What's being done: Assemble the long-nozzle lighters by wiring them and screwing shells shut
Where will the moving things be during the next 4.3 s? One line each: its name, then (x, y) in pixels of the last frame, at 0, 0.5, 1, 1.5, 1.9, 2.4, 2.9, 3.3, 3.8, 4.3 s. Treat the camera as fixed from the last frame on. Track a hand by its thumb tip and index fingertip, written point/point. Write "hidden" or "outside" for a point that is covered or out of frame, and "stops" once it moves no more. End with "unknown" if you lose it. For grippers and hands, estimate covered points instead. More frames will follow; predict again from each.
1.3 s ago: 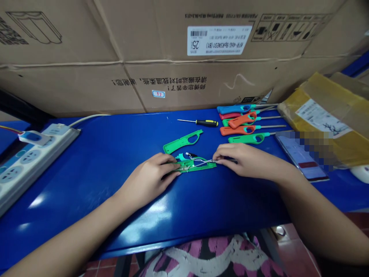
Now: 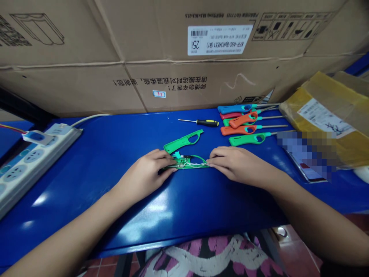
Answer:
open green lighter body with wires and nozzle: (190, 164) (190, 164) (192, 166) (193, 171) (193, 171) (194, 172) stops
left hand: (176, 168)/(179, 164) (176, 168)/(180, 165) (179, 172)/(182, 167) (185, 178)/(187, 171) (184, 177)/(190, 165) (185, 178)/(197, 168) (186, 178)/(194, 166) (186, 178)/(196, 167) (187, 178)/(197, 164) (187, 178)/(198, 168)
right hand: (212, 165)/(208, 168) (210, 163)/(210, 168) (209, 166)/(206, 159) (200, 163)/(193, 164) (204, 165)/(195, 167) (203, 167)/(194, 170) (205, 167)/(198, 172) (205, 168)/(195, 171) (205, 167)/(204, 167) (202, 166)/(204, 169)

